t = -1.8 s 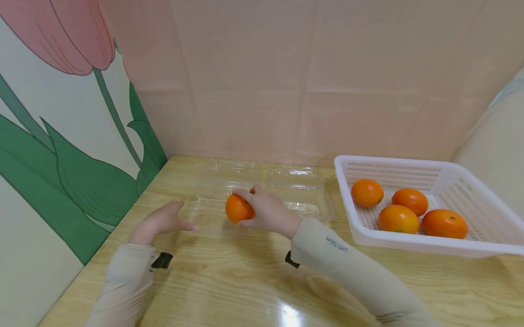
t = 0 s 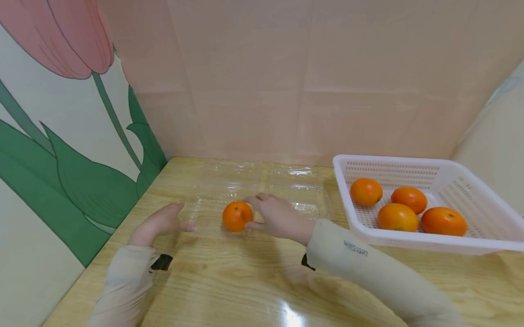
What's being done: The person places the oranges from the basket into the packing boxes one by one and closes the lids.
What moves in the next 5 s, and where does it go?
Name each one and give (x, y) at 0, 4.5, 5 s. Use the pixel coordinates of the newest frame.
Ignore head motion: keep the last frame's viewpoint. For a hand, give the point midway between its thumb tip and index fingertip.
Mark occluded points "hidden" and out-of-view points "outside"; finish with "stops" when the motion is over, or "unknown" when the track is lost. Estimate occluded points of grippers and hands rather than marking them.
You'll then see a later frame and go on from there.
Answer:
orange: (444, 223) (440, 209) (443, 192)
right hand: (254, 215) (442, 203) (446, 188)

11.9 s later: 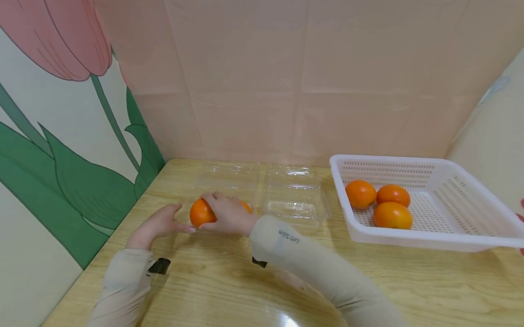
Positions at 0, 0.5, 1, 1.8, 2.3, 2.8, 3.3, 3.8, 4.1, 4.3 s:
right hand: (209, 212) (208, 213) (207, 213) (213, 213) (218, 212) (229, 212) (254, 208) (299, 191) (324, 176) (335, 169)

